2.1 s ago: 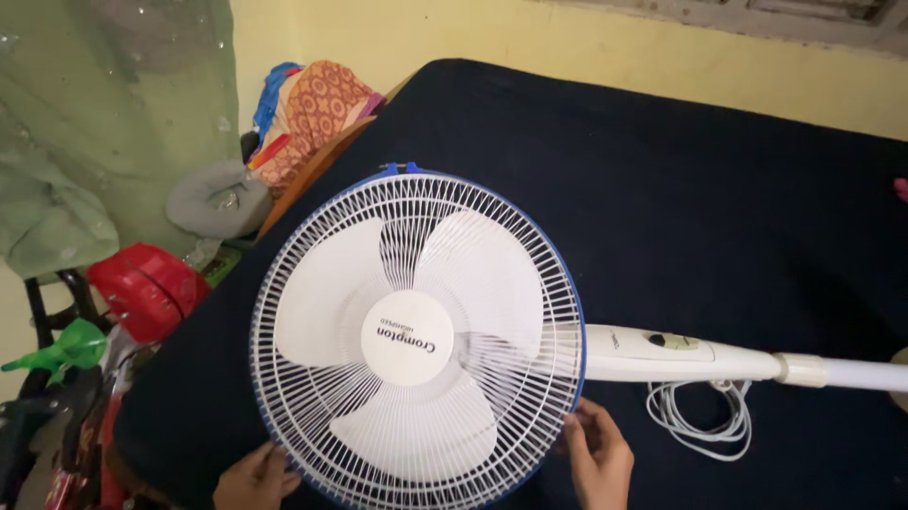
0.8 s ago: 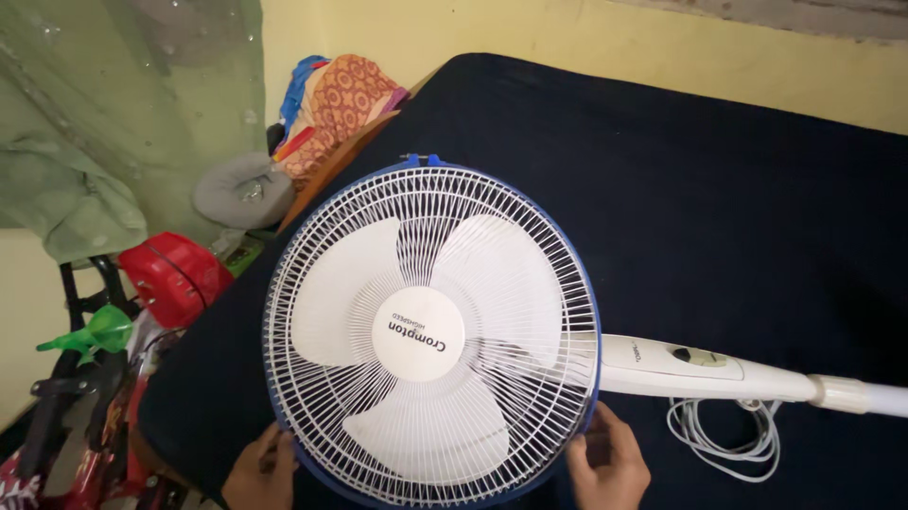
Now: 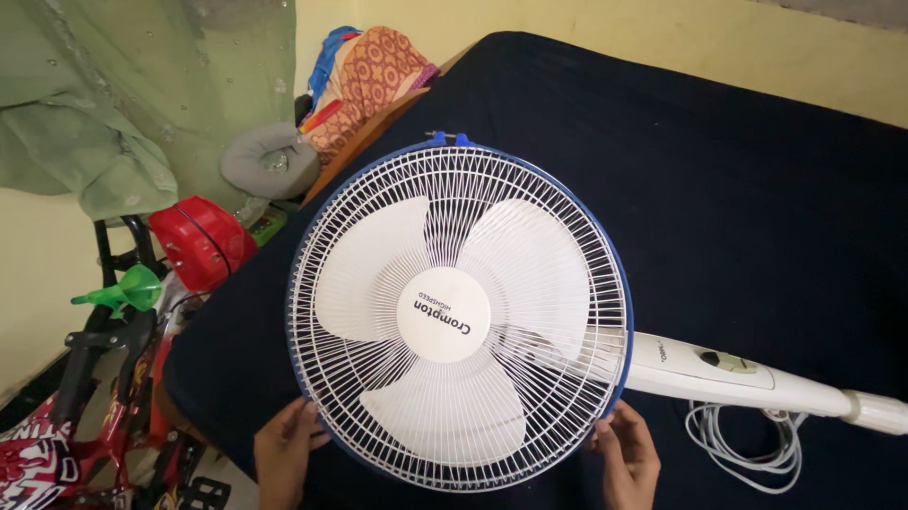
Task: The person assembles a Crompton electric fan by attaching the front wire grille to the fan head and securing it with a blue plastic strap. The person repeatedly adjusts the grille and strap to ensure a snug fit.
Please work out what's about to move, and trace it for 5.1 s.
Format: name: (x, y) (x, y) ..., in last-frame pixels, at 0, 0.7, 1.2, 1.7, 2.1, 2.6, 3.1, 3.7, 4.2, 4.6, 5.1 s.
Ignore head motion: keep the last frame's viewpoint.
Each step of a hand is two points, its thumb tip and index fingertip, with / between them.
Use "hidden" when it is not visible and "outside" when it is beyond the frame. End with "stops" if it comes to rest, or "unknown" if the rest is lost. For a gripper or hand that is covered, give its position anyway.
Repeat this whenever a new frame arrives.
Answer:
white wire front fan grille: (443, 315) (442, 310) (445, 305) (446, 287) (447, 300) (438, 317) (438, 317) (438, 317) (438, 317) (428, 377) (407, 397)
blue plastic rim strap: (450, 140) (454, 135) (458, 133) (456, 132) (456, 122) (458, 132) (458, 132) (467, 128) (476, 124) stops
left hand: (313, 402)/(317, 394) (286, 353)/(291, 345) (290, 266)/(289, 267) (329, 194)/(333, 193) (385, 155)/(383, 161) (386, 160)/(388, 148) (371, 160)/(378, 154) (357, 184)/(360, 172) (317, 245)/(318, 245) stops
right hand: (603, 424)/(611, 400) (623, 367)/(608, 372) (630, 296)/(625, 319) (593, 198)/(588, 217) (544, 176)/(551, 180) (553, 155)/(558, 161) (556, 168)/(553, 172) (591, 187)/(590, 175) (622, 343)/(628, 349) (582, 409)/(580, 417) (580, 424)/(560, 422)

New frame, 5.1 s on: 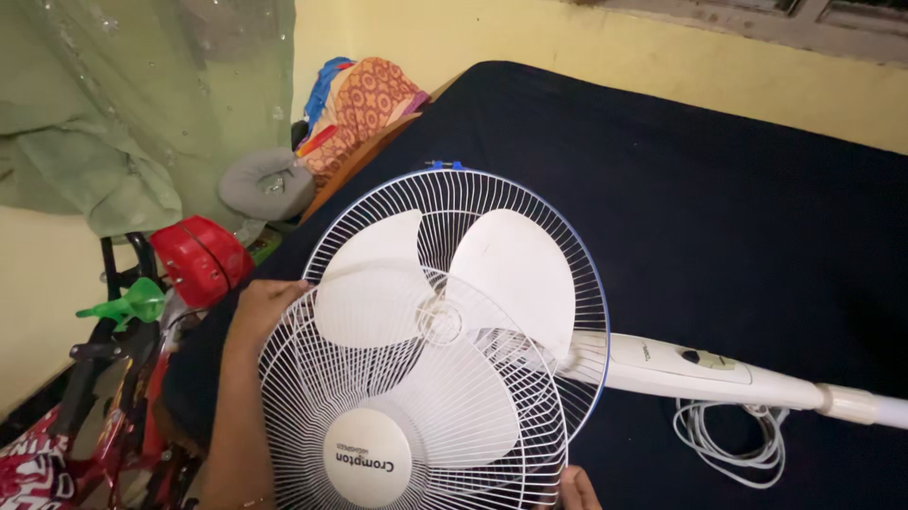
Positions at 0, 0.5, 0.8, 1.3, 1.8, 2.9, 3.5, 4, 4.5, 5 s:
white wire front fan grille: (375, 450) (391, 426) (399, 363) (390, 374) (386, 374) (372, 384) (309, 420) (334, 375) (393, 347) (392, 341)
blue plastic rim strap: (447, 166) (427, 177) (417, 183) (417, 183) (417, 183) (417, 183) (418, 187) (417, 189) (421, 175) (429, 172)
left hand: (301, 287)/(300, 287) (284, 307)/(295, 305) (271, 297)/(288, 308) (277, 307)/(286, 317) (279, 333)/(260, 311) (273, 378)/(282, 360) (300, 236)/(321, 237) (322, 235)/(329, 253) (371, 186)/(363, 200) (408, 179)/(410, 179)
right hand: (568, 460)/(547, 457) (628, 417)/(601, 409) (612, 391)/(587, 381) (559, 368)/(604, 360) (556, 365)/(604, 341) (562, 372)/(604, 346) (565, 372)/(599, 347) stops

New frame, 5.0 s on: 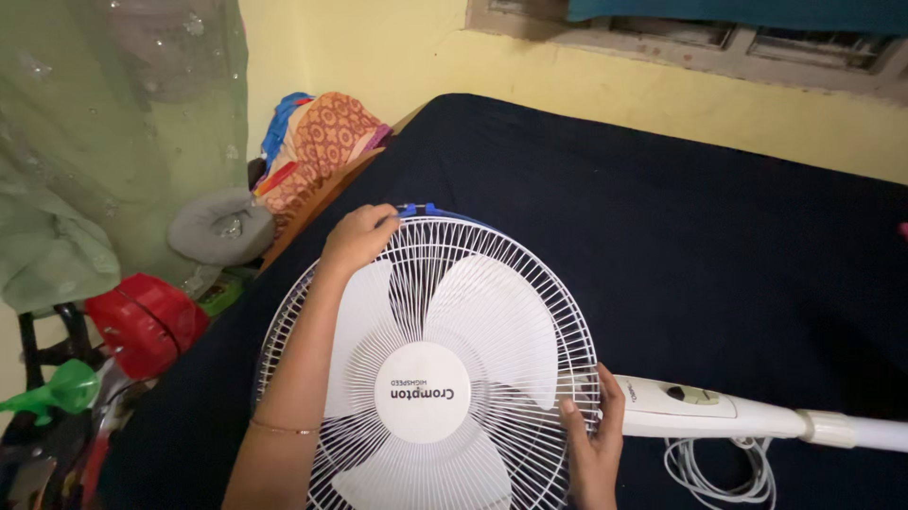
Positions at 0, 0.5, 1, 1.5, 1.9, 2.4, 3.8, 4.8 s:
left hand: (397, 217)/(397, 217) (396, 223)/(391, 221) (393, 237)/(391, 228) (392, 234)/(388, 226) (388, 233)/(392, 222) (373, 224)/(383, 216) (417, 236)/(383, 219) (404, 224)/(389, 219)
right hand: (567, 399)/(595, 372) (567, 403)/(598, 372) (571, 415)/(605, 389) (545, 411)/(588, 381) (563, 384)/(597, 369) (559, 387)/(592, 366) (564, 353)/(592, 341) (601, 402)/(613, 395)

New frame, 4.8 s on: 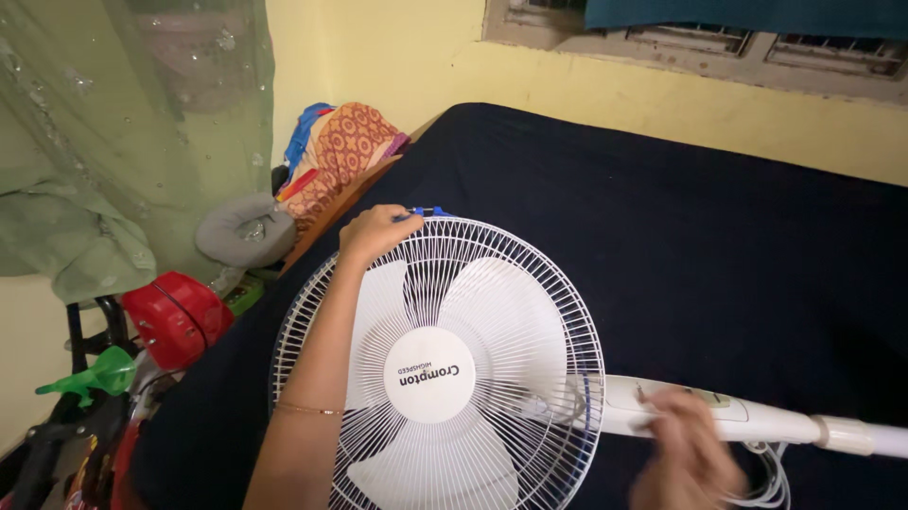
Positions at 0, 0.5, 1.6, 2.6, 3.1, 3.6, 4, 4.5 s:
right hand: (607, 391)/(619, 385) (568, 425)/(576, 419) (646, 346)/(647, 333) (456, 234)/(487, 219) (457, 235)/(486, 229) (462, 239)/(481, 219) (461, 233)/(481, 220) (459, 230)/(481, 220)

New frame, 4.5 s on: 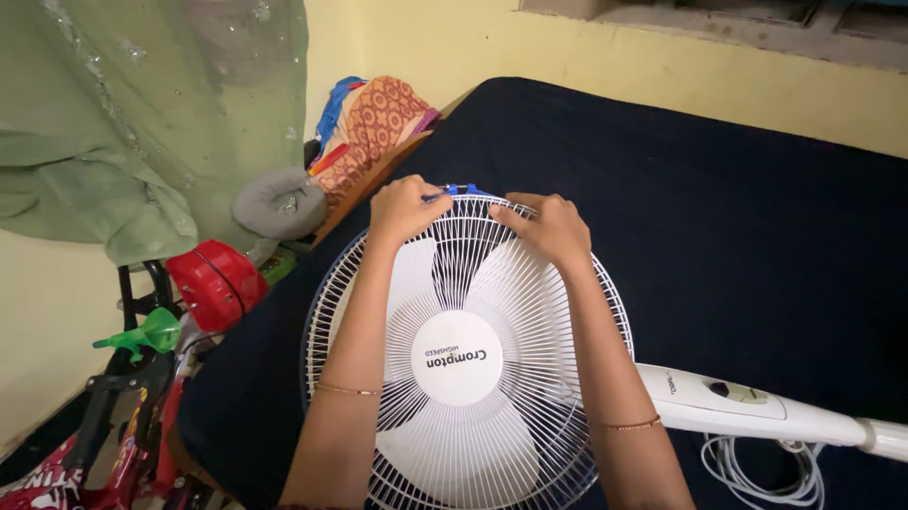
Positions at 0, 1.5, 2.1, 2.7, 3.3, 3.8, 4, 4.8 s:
blue plastic rim strap: (461, 188) (463, 180) (449, 200) (443, 216) (453, 191) stops
left hand: (448, 201)/(439, 195) (446, 209)/(444, 183) (425, 189)/(430, 194) (396, 206)/(398, 237) (437, 195)/(423, 204) stops
right hand: (489, 210)/(511, 201) (468, 233)/(513, 213) (458, 215)/(502, 196) (489, 217)/(524, 207) (470, 213)/(509, 203) stops

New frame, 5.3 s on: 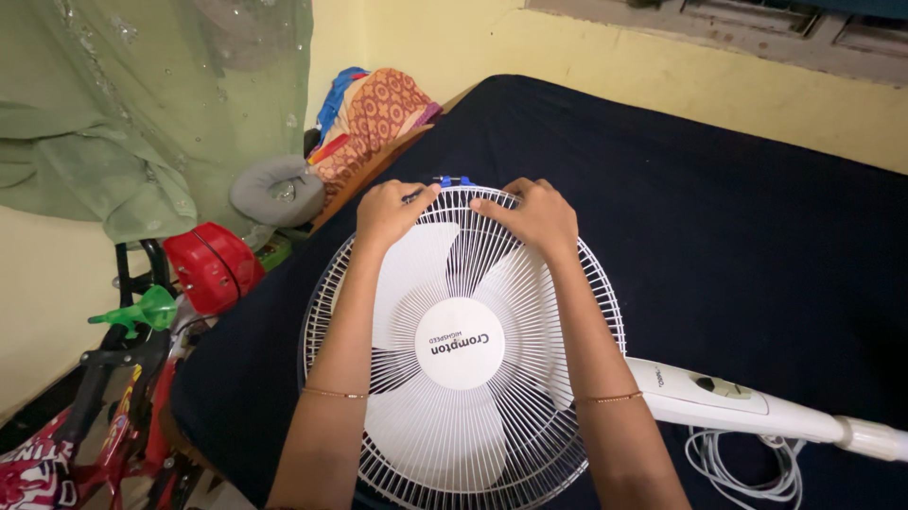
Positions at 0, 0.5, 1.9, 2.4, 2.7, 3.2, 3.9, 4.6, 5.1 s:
white wire front fan grille: (460, 343) (460, 343) (462, 344) (461, 344) (461, 345) (452, 366) (450, 367) (454, 366) (452, 355)
left hand: (438, 189)/(425, 191) (451, 201)/(424, 192) (451, 202)/(424, 194) (453, 202)/(429, 195) (457, 209)/(428, 200) (456, 214)/(422, 184) (351, 243)/(348, 252) (333, 246)/(333, 237) (366, 280)/(346, 238)
right hand: (472, 206)/(508, 195) (472, 207)/(508, 196) (473, 208)/(510, 196) (478, 205)/(508, 199) (522, 198)/(524, 188) (532, 246)/(551, 236) (513, 255)/(547, 236) (518, 233)/(556, 202) (467, 203)/(503, 161)

